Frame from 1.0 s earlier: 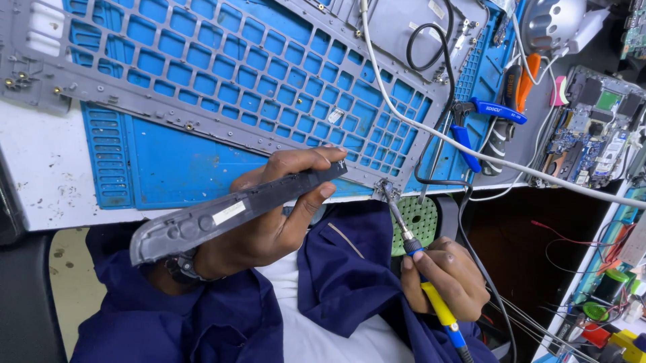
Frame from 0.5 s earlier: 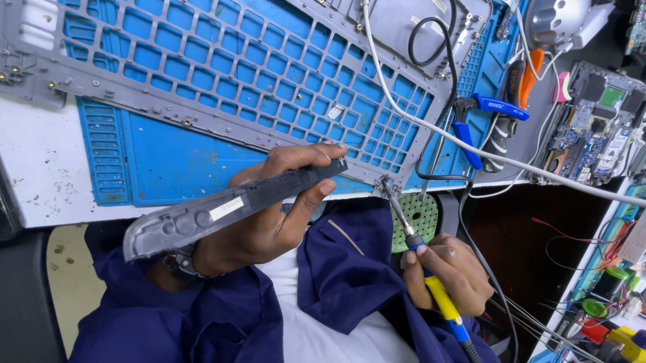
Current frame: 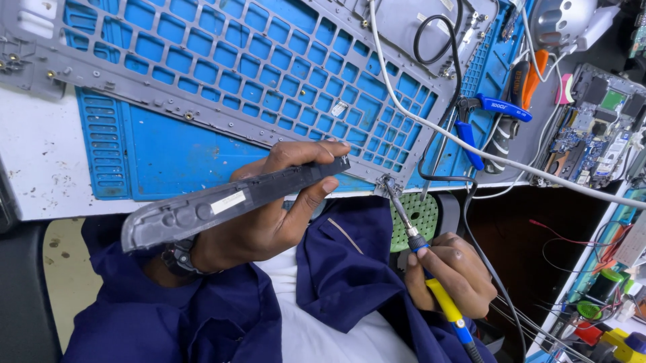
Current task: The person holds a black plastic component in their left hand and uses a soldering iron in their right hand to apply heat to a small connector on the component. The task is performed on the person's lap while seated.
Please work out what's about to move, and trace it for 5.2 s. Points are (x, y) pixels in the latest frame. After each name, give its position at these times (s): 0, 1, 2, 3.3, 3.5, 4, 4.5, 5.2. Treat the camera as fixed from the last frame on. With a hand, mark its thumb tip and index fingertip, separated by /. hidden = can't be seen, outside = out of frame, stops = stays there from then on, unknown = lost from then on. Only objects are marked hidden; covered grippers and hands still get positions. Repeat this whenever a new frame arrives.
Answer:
yellow and blue soldering iron: (429, 274) (473, 268) (469, 221) (479, 220) (478, 214) (468, 208) stops
right hand: (417, 251)/(420, 253) (453, 251)/(460, 247) (462, 219)/(468, 214) (467, 226)/(479, 217) (481, 217)/(478, 207) (455, 215)/(466, 201) stops

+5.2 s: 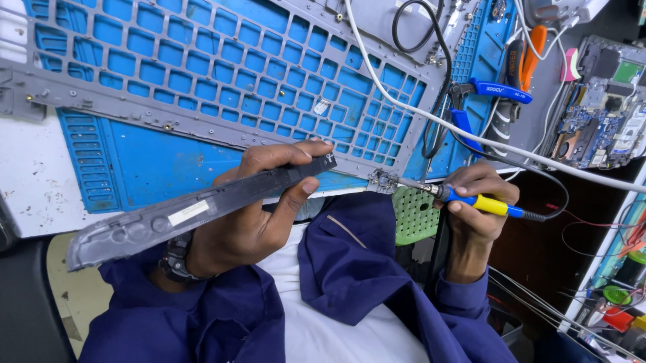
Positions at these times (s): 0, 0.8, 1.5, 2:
long black plastic strip: (201, 208) (199, 209) (228, 190) (234, 246)
yellow and blue soldering iron: (464, 199) (464, 199) (493, 197) (530, 221)
left hand: (314, 185)/(307, 157) (313, 186)/(306, 156) (324, 184)/(313, 164) (328, 233)/(318, 216)
right hand: (450, 206)/(460, 194) (451, 205)/(461, 193) (498, 199)/(493, 187) (547, 239)/(521, 213)

